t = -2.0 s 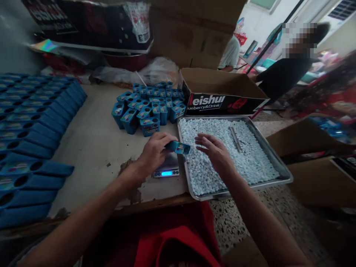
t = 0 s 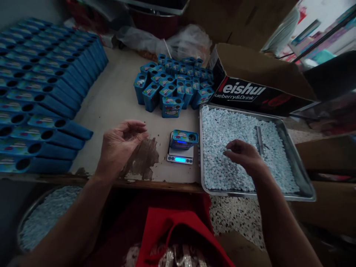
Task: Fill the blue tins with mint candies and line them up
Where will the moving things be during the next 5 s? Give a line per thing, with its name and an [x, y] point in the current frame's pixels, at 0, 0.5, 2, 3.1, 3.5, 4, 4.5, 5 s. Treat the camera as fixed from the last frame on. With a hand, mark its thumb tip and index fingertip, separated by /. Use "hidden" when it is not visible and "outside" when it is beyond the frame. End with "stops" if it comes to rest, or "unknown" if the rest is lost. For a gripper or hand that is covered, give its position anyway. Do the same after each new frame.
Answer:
blue candy tin: [184, 139] [184, 139] [192, 127] [165, 133] [107, 110] [68, 118] [65, 115] [62, 113]
blue candy tin: [172, 106] [172, 106] [172, 106] [172, 106] [170, 107] [183, 140] stops
left hand: [149, 134]/[146, 128] [167, 138]/[163, 127] [183, 136]/[199, 132] [169, 139]/[161, 131] [114, 113]/[103, 98] [72, 111]/[75, 109] [120, 133]/[120, 122] [156, 140]/[160, 131]
right hand: [224, 152]/[227, 150] [221, 149]/[226, 146] [201, 139]/[199, 133] [219, 133]/[218, 133] [177, 109]/[177, 106] [192, 143]/[191, 146] [223, 157]/[223, 146] [228, 153]/[231, 153]

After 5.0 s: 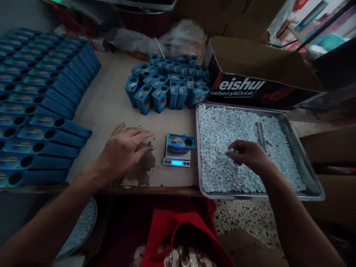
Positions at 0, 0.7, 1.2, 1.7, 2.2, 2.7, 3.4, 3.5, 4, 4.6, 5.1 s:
blue candy tin: [181, 143] [181, 143] [181, 143] [181, 143] [181, 143] [181, 143] [181, 143] [181, 143] [181, 143] [184, 144] [137, 119]
blue candy tin: hidden hidden hidden hidden hidden hidden hidden hidden [203, 97] [203, 97] [188, 96]
left hand: [149, 145]/[153, 136] [170, 153]/[170, 136] [161, 148]/[162, 133] [154, 148]/[153, 136] [158, 153]/[155, 139] [162, 153]/[161, 139] [150, 147]/[149, 136] [149, 145]/[147, 135] [179, 140]/[176, 136] [186, 139]/[186, 139] [136, 124]/[142, 111]
right hand: [226, 154]/[229, 153] [196, 148]/[197, 147] [191, 143]/[183, 140] [219, 159]/[216, 148] [222, 154]/[223, 153] [198, 147]/[197, 146] [202, 130]/[203, 131] [217, 135]/[219, 136] [218, 153]/[215, 150] [220, 148]/[217, 147] [216, 143]/[217, 144]

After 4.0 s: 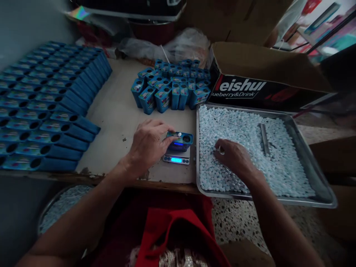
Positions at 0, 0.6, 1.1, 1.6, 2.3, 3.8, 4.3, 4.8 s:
blue candy tin: [180, 139] [183, 140] [139, 116] [79, 116] [69, 110] stops
blue candy tin: [199, 96] [199, 96] [186, 96] [175, 95] [178, 142] stops
bunch of blue candy tins: [171, 85] [171, 85] [171, 85] [171, 85] [171, 85] [162, 104] [165, 99] [165, 99]
left hand: [176, 136]/[174, 133] [183, 136]/[184, 136] [138, 120]/[144, 109] [93, 121]/[93, 114] [117, 125]/[116, 111] [140, 72]/[147, 83] [119, 100]/[112, 94] [147, 156]/[144, 145]
right hand: [218, 152]/[215, 149] [219, 146]/[217, 146] [216, 143]/[217, 143] [175, 100]/[171, 95] [185, 144]/[189, 147] [162, 66]/[171, 75] [218, 151]/[215, 142] [222, 153]/[222, 151]

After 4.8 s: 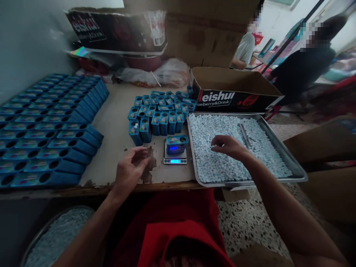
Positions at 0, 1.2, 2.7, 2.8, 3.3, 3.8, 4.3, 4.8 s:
blue candy tin: [177, 143] [192, 134] [173, 141] [173, 141] [175, 142] [141, 116] [96, 113] [91, 116]
blue candy tin: hidden hidden hidden hidden hidden hidden [181, 123] [177, 141]
left hand: [151, 158]/[146, 150] [182, 136]/[188, 130] [160, 140]/[157, 128] [166, 140]/[163, 126] [173, 149]/[172, 134] [147, 119]/[143, 108] [108, 113]/[105, 106] [110, 129]/[109, 120]
right hand: [213, 149]/[213, 148] [202, 136]/[203, 133] [205, 135]/[203, 132] [207, 135]/[205, 132] [186, 137]/[182, 137] [188, 118]/[183, 115] [187, 123]/[191, 125] [186, 142]/[188, 140]

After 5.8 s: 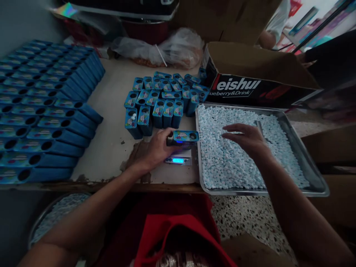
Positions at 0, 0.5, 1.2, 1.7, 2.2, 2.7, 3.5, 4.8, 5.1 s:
blue candy tin: [184, 138] [233, 125] [230, 121] [225, 123] [197, 124] [181, 139] stops
handful of mint candies: hidden hidden [215, 138] [216, 137] [218, 136] [221, 134] [206, 134] [225, 140] [212, 137]
left hand: [181, 146]/[177, 135] [230, 118]/[231, 127] [224, 119]/[230, 122] [220, 123]/[225, 124] [196, 134]/[187, 122] [175, 148]/[165, 130] [134, 146]/[127, 133] [150, 153]/[145, 139] [156, 155]/[150, 140]
right hand: [221, 135]/[224, 130] [223, 124]/[218, 123] [223, 126]/[217, 124] [221, 122]/[216, 122] [218, 129]/[218, 127] [222, 124]/[214, 124] [196, 125]/[195, 126] [219, 137]/[221, 132] [204, 129]/[202, 132]

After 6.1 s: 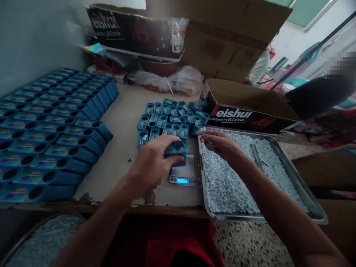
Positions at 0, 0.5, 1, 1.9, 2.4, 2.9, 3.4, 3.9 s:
blue candy tin: [176, 150] [112, 109] [108, 124] [100, 121] hidden hidden hidden hidden
blue candy tin: hidden [190, 132] [186, 161] [188, 160] [188, 160] [188, 160] [188, 159] [228, 143]
left hand: [181, 156]/[182, 142] [119, 106]/[116, 100] [116, 124]/[110, 114] [165, 181]/[171, 169] [166, 172]/[169, 160] [172, 168]/[169, 151] [185, 165]/[184, 156] [228, 150]/[233, 152]
right hand: [200, 134]/[195, 135] [196, 134]/[195, 136] [193, 166]/[194, 168] unknown

